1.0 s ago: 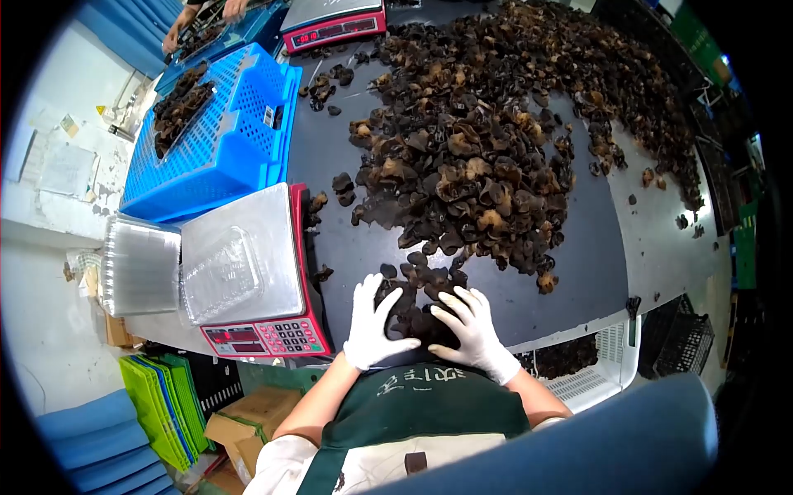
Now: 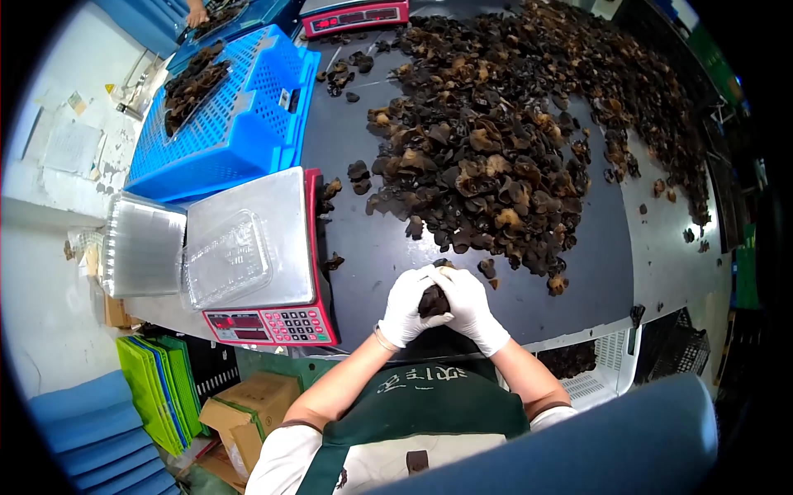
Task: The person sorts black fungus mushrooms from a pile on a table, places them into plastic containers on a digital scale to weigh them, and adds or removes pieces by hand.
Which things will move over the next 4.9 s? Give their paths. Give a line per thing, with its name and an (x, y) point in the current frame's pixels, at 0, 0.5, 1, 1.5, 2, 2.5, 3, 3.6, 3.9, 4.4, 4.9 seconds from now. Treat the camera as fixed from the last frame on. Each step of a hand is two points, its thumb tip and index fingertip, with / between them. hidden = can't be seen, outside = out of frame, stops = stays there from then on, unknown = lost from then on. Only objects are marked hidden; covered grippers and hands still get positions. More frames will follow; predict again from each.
handful of black fungus: (434, 297) (257, 287) (204, 267) (208, 266) (210, 261) (223, 258) (207, 267) (195, 269) (190, 271) (193, 272) (215, 260)
small cluster of black fungus pieces: (488, 271) (488, 271) (488, 271) (488, 271) (488, 271) (488, 271) (421, 243) hidden hidden hidden hidden
pair of black fungus pieces: (359, 177) (359, 177) (359, 177) (357, 162) (352, 247) (347, 283) hidden hidden hidden hidden hidden
left hand: (453, 317)/(440, 276) (287, 294)/(247, 267) (210, 293)/(185, 250) (207, 313)/(182, 254) (208, 289)/(198, 264) (212, 280)/(208, 264) (172, 283)/(166, 267) (173, 274)/(169, 256) (174, 273)/(166, 250) (152, 276)/(148, 259) (189, 298)/(186, 279)
right hand: (435, 299)/(431, 271) (261, 293)/(236, 258) (217, 290)/(195, 246) (340, 166)/(344, 145) (334, 273)/(335, 264) (340, 301)/(338, 283) (422, 249)/(421, 237) (210, 276)/(194, 254) (203, 283)/(186, 248) (266, 254)/(260, 225) (268, 260)/(274, 232)

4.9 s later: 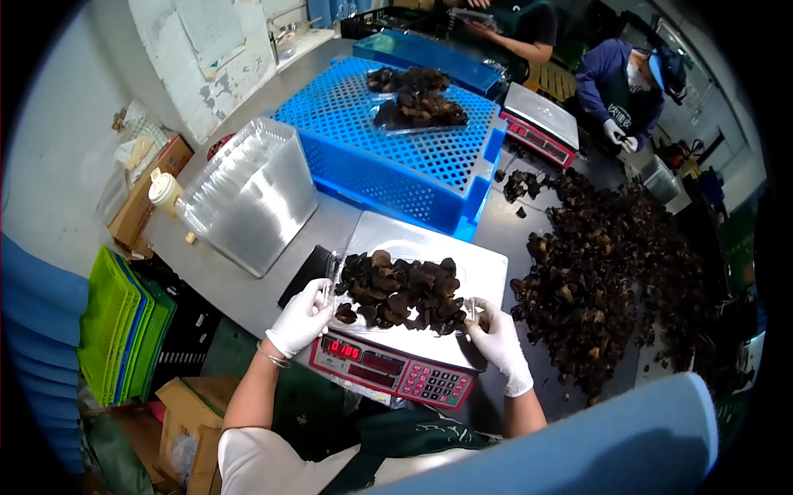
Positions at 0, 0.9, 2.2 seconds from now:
clear plastic tray: (399, 296) (440, 160) (428, 134)
handful of black fungus: (399, 292) (441, 152) (428, 129)
left hand: (333, 311)/(331, 284) (387, 171)/(376, 157) (233, 166)/(234, 162)
right hand: (467, 323)/(473, 300) (507, 174)/(505, 170) (497, 401)/(490, 392)

